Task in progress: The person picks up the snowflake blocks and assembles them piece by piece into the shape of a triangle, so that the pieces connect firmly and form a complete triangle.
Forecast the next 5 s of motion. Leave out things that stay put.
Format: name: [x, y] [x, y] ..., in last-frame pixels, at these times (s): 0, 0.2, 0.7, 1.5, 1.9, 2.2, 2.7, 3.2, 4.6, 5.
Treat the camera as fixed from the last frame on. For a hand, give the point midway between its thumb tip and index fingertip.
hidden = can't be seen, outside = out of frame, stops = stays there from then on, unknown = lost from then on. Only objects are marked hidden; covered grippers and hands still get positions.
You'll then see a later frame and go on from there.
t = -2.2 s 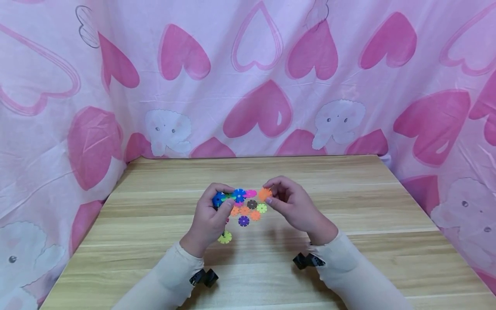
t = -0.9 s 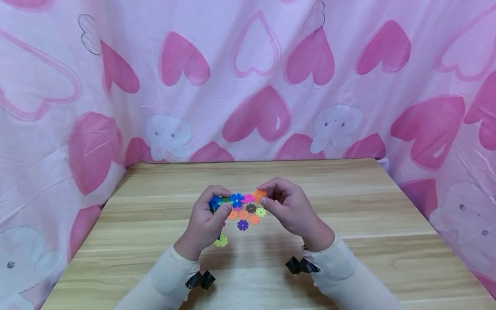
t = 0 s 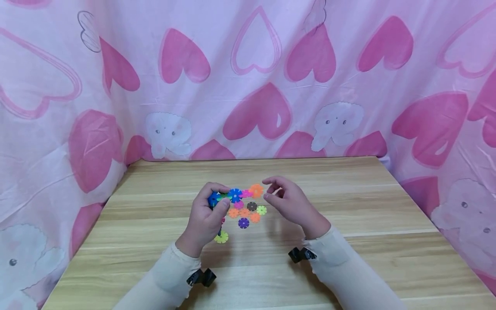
multicolored snowflake block assembly: [220, 200] [220, 200] [222, 200] [223, 201] [221, 200] [219, 199] [219, 201] [218, 201] [231, 200] [230, 203]
orange snowflake block: [256, 190] [256, 191] [258, 193] [259, 194] [256, 193] [255, 192] [255, 193] [254, 195] [266, 195] [261, 207]
yellow snowflake block: [261, 209] [261, 209] [261, 209] [270, 220] [267, 207] [269, 190] [266, 192] [263, 194] [275, 195] [270, 207]
left hand: [230, 197] [230, 197] [232, 197] [233, 198] [230, 197] [230, 196] [230, 197] [229, 199] [224, 185] [223, 188]
right hand: [264, 190] [263, 201] [263, 217] [274, 226] [267, 211] [269, 193] [265, 194] [262, 196] [253, 197] [249, 200]

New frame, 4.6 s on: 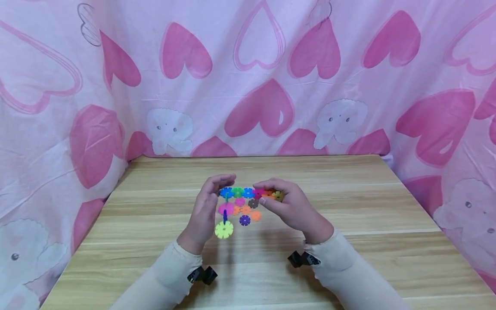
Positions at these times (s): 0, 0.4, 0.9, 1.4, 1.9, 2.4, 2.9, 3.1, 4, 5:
multicolored snowflake block assembly: [233, 198] [232, 202] [230, 215] [229, 223] [229, 224] [230, 225] [230, 226] [231, 227] [233, 232] [232, 228]
orange snowflake block: [268, 194] [263, 205] [257, 220] [255, 236] [258, 239] [258, 239] [257, 241] [258, 243] [260, 249] [257, 238]
yellow snowflake block: [278, 195] [273, 207] [267, 222] [265, 241] [268, 244] [268, 244] [267, 247] [267, 249] [269, 256] [266, 243]
orange snowflake block: [256, 215] [256, 215] [256, 215] [256, 215] [262, 223] [262, 219] [253, 195] [251, 195] [250, 198] [247, 195]
left hand: [226, 184] [225, 186] [224, 183] [233, 184] [235, 186] [237, 187] [238, 190] [240, 193] [244, 197] [240, 192]
right hand: [255, 196] [251, 199] [247, 206] [255, 219] [263, 228] [259, 222] [251, 197] [249, 198] [246, 201] [253, 227]

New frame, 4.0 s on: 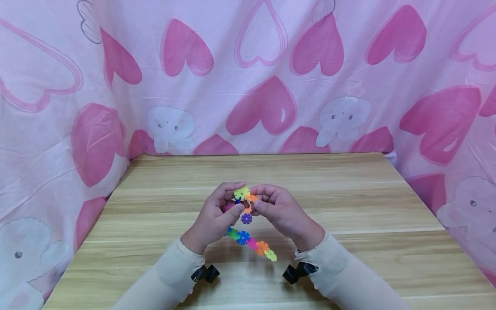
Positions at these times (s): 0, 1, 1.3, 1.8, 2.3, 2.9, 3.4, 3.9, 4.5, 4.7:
orange snowflake block: [262, 248] [259, 237] [259, 237] [260, 236] [260, 232] [265, 238] [267, 241] [266, 236] stops
yellow snowflake block: [271, 255] [268, 242] [268, 242] [269, 239] [270, 236] [274, 244] [277, 246] [275, 239] stops
orange snowflake block: [252, 198] [249, 194] [249, 194] [248, 193] [244, 190] [248, 193] [248, 196] [242, 196] stops
purple snowflake block: [246, 219] [251, 219] [263, 221] [268, 223] [258, 196] [258, 196] [258, 197] [253, 196] stops
left hand: [246, 196] [242, 191] [242, 191] [241, 191] [237, 188] [241, 191] [242, 194] [242, 194] [237, 192] [237, 192]
right hand: [248, 201] [255, 226] [263, 225] [269, 228] [258, 196] [257, 195] [256, 196] [254, 195] [257, 207] [258, 208]

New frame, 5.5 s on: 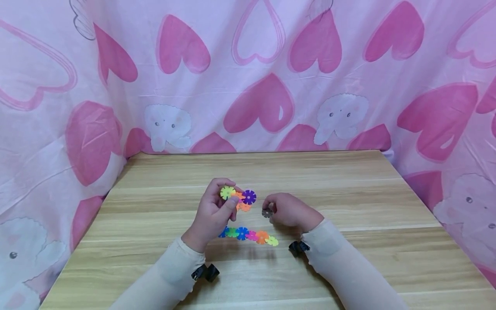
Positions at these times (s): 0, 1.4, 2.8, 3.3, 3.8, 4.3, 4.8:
multicolored snowflake block assembly: [233, 230] [233, 228] [234, 231] [224, 223] stops
orange snowflake block: [262, 238] [262, 233] [263, 237] [255, 229] stops
yellow snowflake block: [272, 241] [272, 234] [274, 239] [266, 230] stops
orange snowflake block: [238, 195] [233, 195] [234, 195] [222, 187] stops
purple snowflake block: [249, 197] [244, 195] [245, 196] [234, 187] stops
brown snowflake block: [268, 211] [258, 195] [257, 197] [246, 189] stops
left hand: [237, 192] [233, 193] [233, 195] [220, 185] stops
right hand: [267, 218] [257, 198] [254, 197] [253, 194] [246, 202] [245, 209] [246, 211]

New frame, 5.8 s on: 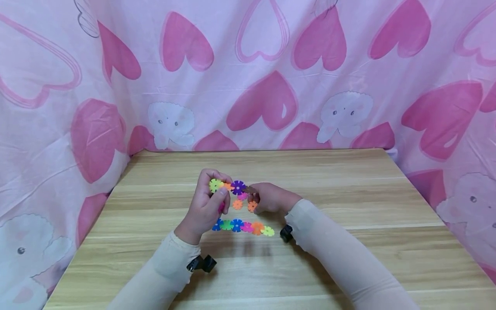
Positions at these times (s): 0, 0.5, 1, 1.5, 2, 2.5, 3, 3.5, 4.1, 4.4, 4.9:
brown snowflake block: [250, 190] [249, 188] [246, 184] [247, 186] [248, 185] [248, 186] [249, 186] [247, 183] stops
orange snowflake block: [253, 206] [256, 200] [265, 182] [261, 185] [261, 183] [260, 187] [260, 185] [258, 181] stops
right hand: [251, 208] [252, 202] [261, 183] [257, 187] [256, 184] [249, 189] [255, 187] [253, 184] [256, 180] [245, 188] [243, 198]

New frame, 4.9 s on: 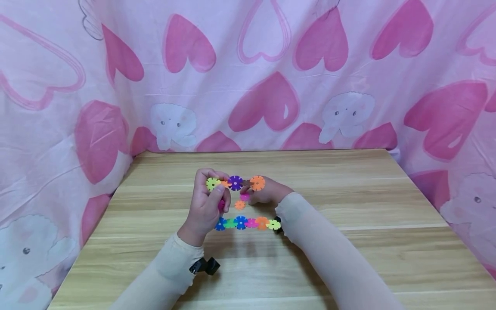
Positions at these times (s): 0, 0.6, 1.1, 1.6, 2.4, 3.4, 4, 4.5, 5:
pink snowflake block: [245, 197] [253, 197] [265, 183] [271, 181] stops
left hand: [220, 183] [220, 183] [218, 181] [218, 182] [220, 185] [229, 189] [226, 184] stops
right hand: [245, 199] [252, 204] [261, 184] [270, 184] [270, 184] [270, 187] [271, 178] [254, 190] [239, 207]

